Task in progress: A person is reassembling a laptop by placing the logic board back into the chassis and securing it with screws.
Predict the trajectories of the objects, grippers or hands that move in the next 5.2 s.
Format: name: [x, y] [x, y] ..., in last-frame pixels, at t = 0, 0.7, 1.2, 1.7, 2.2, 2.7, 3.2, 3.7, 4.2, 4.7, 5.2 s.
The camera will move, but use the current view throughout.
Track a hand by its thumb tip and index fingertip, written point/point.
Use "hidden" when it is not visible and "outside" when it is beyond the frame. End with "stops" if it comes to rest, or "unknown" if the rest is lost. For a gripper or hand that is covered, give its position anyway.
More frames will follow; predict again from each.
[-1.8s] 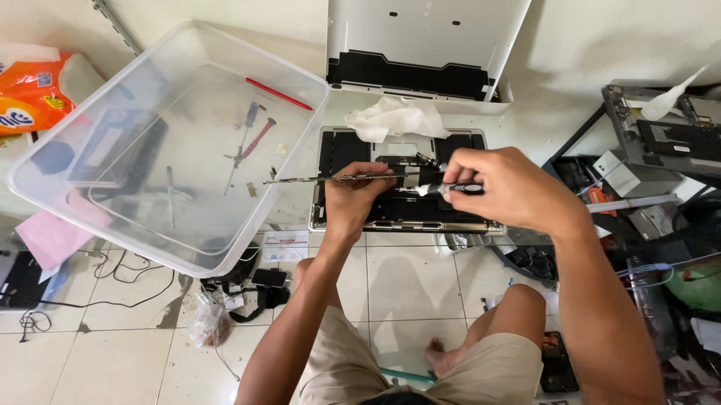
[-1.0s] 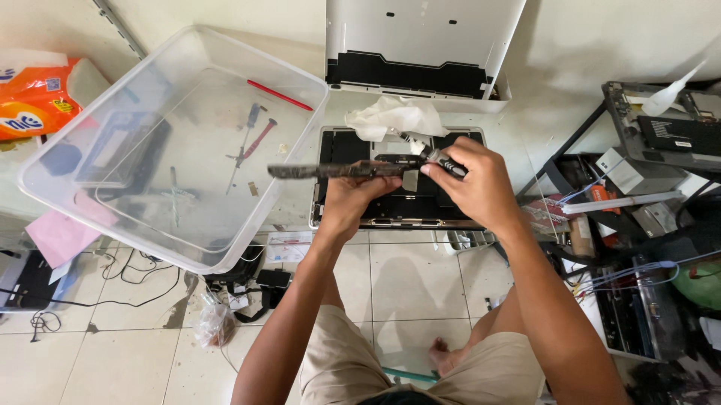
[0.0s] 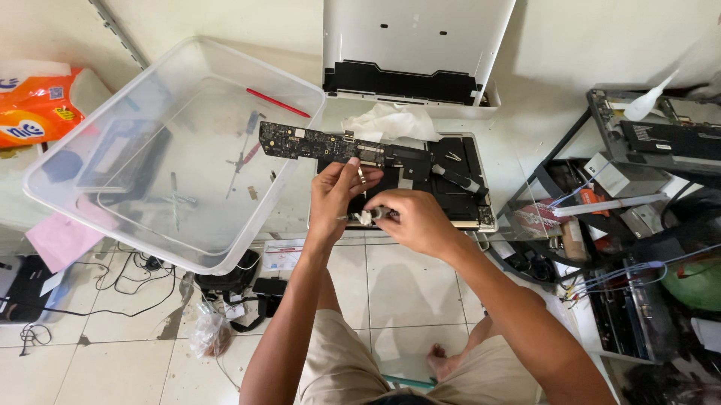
black laptop logic board: [351, 151] [349, 152] [361, 151] [373, 143] [372, 141] [369, 149] [365, 148] stops
black and grey screwdriver with white wrap: [376, 215] [365, 221] [447, 176] [470, 178] [470, 181] [500, 171] [426, 179] [405, 194] [404, 188] [409, 178] [418, 163]
left hand: [357, 166]/[365, 177] [358, 168]/[365, 179] [372, 171]/[380, 180] [376, 170]/[397, 178] [392, 179]/[398, 171] [389, 180]/[393, 179] [395, 182]/[395, 182] [393, 180]/[394, 182] [390, 182]/[390, 181] [395, 183]/[397, 179] [396, 185]/[397, 184]
right hand: [377, 223]/[369, 215] [375, 234]/[368, 219] [440, 184]/[441, 180] [446, 192]/[444, 189] [444, 191]/[444, 187] [477, 181]/[470, 183] [421, 180]/[414, 176] [409, 188]/[407, 187] [407, 187]/[409, 189] [408, 188]/[411, 167] [405, 181]/[414, 170]

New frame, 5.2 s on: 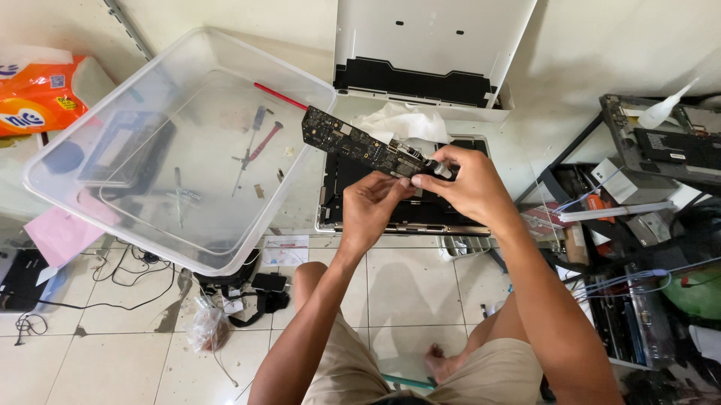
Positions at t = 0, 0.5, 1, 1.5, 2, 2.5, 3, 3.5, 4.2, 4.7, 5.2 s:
black and grey screwdriver with white wrap: [433, 166] [436, 154] [437, 159] [450, 172] [472, 202] [463, 213] [459, 202] [437, 188] [431, 184] [418, 186] [425, 184]
left hand: [409, 188]/[410, 187] [413, 190]/[408, 189] [412, 191]/[402, 191] [409, 192]/[402, 190] [409, 190]/[401, 189] [412, 190]/[404, 190] [413, 189]/[405, 188] [408, 191]/[403, 194] [407, 191]/[401, 196] stops
right hand: [418, 184]/[428, 174] [414, 184]/[433, 182] [428, 173]/[429, 168] [465, 188]/[450, 176] [483, 219]/[491, 209] [468, 222]/[477, 217] [465, 213]/[467, 209] [458, 208]/[458, 208] [439, 198]/[447, 189] [424, 194]/[439, 191] [434, 200]/[440, 185]

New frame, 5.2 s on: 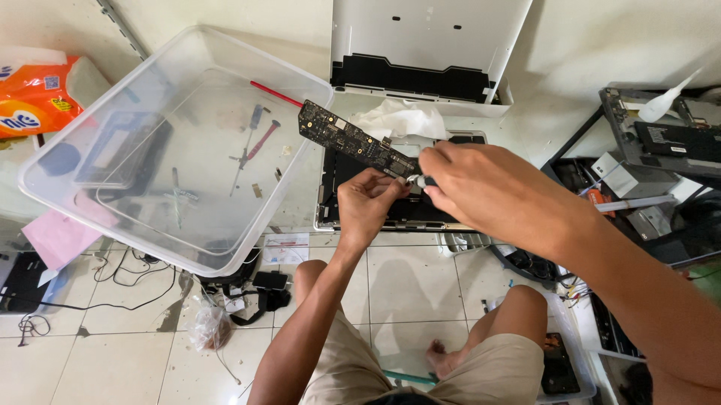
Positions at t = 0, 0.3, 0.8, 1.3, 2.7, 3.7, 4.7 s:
left hand: [404, 189]/[396, 193] [401, 188]/[396, 193] [400, 186]/[397, 192] [401, 189]/[395, 194] [401, 184]/[394, 192] [401, 183]/[392, 192] [395, 177]/[395, 194]
right hand: [433, 198]/[438, 183] [427, 193]/[456, 181] [436, 191]/[437, 179] [419, 189]/[441, 179] [414, 195]/[436, 184] [420, 192]/[447, 190] [435, 206]/[445, 187]

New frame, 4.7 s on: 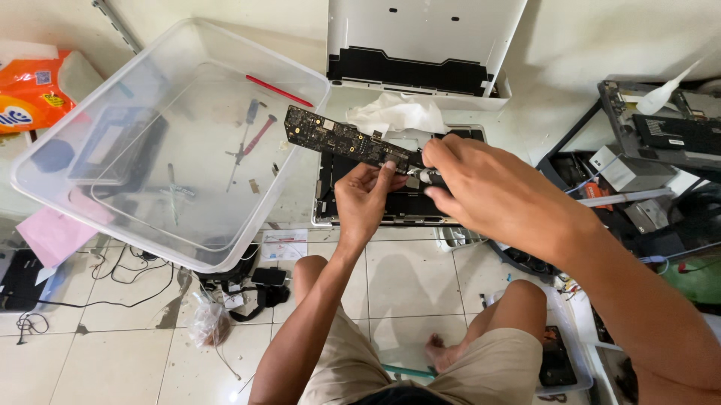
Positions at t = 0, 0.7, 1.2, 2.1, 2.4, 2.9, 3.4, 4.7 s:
black and grey screwdriver with white wrap: [430, 177] [431, 173] [431, 174] [432, 173] [433, 177] [434, 177] [435, 176] [457, 196]
left hand: [393, 171]/[392, 188] [392, 171]/[392, 189] [393, 172]/[391, 190] [393, 171]/[392, 188] [393, 171]/[391, 190] [393, 172]/[393, 189] [394, 172]/[392, 190] [396, 174]/[397, 171]
right hand: [433, 199]/[442, 181] [436, 188]/[453, 181] [434, 189]/[452, 181] [430, 185]/[453, 177] [435, 203]/[442, 175] [442, 195]/[448, 182] [438, 191]/[450, 183] [467, 207]/[477, 203]

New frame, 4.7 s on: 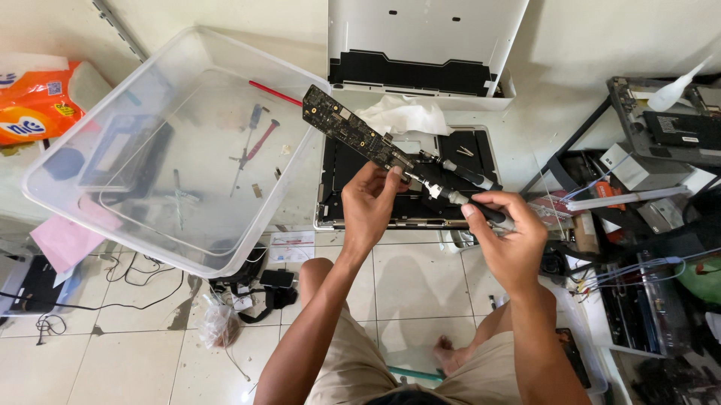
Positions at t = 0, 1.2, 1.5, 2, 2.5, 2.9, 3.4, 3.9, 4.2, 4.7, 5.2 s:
black laptop logic board: [377, 149] [375, 144] [375, 144] [371, 145] [371, 144] [376, 149] [385, 154] stops
black and grey screwdriver with white wrap: [458, 199] [426, 193] [408, 183] [389, 177] [391, 178] [445, 177] [537, 161] [522, 165] [534, 168] stops
left hand: [398, 178]/[399, 174] [399, 180]/[402, 171] [399, 180]/[401, 169] [396, 178]/[398, 191] [395, 179]/[399, 190] [394, 174]/[394, 191] [396, 177]/[404, 177] stops
right hand: [469, 210]/[479, 206] [453, 195]/[458, 191] [451, 182]/[447, 174] [423, 186]/[427, 178] [417, 178]/[427, 170] [470, 173]/[477, 166] [549, 173]/[544, 157] [518, 186]/[530, 171] [555, 191]/[564, 189] [580, 244]/[566, 227] [512, 193]/[490, 193]

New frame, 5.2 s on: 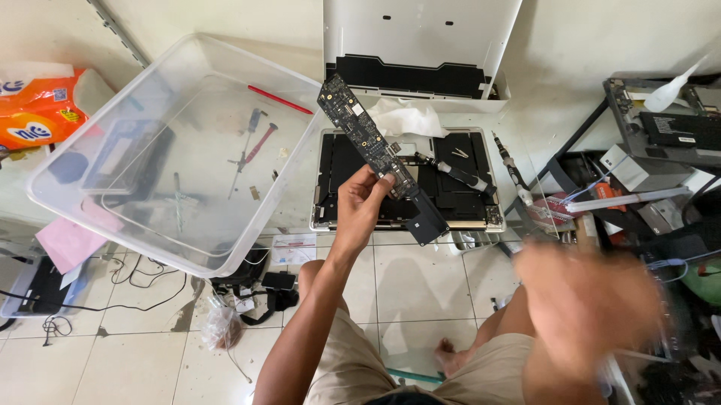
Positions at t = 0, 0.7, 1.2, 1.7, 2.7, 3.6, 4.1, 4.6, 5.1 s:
black laptop logic board: [382, 156] [395, 160] [425, 137] [419, 159] [416, 165] [449, 136] [455, 133] [456, 133] [467, 120]
left hand: [393, 180]/[398, 178] [408, 194]/[413, 179] [337, 143]/[363, 128] [347, 157]/[355, 152] [333, 156]/[344, 141] [364, 201]/[369, 192] [382, 218]/[384, 214] [388, 219]/[385, 217] [394, 205]/[388, 205]
right hand: [501, 194]/[480, 194] [441, 196]/[418, 214] [480, 190]/[472, 167] [457, 190]/[467, 162] [460, 190]/[467, 164] [496, 171]/[499, 161] [498, 167]/[503, 159] [498, 166]/[503, 159] [510, 161]/[515, 155]

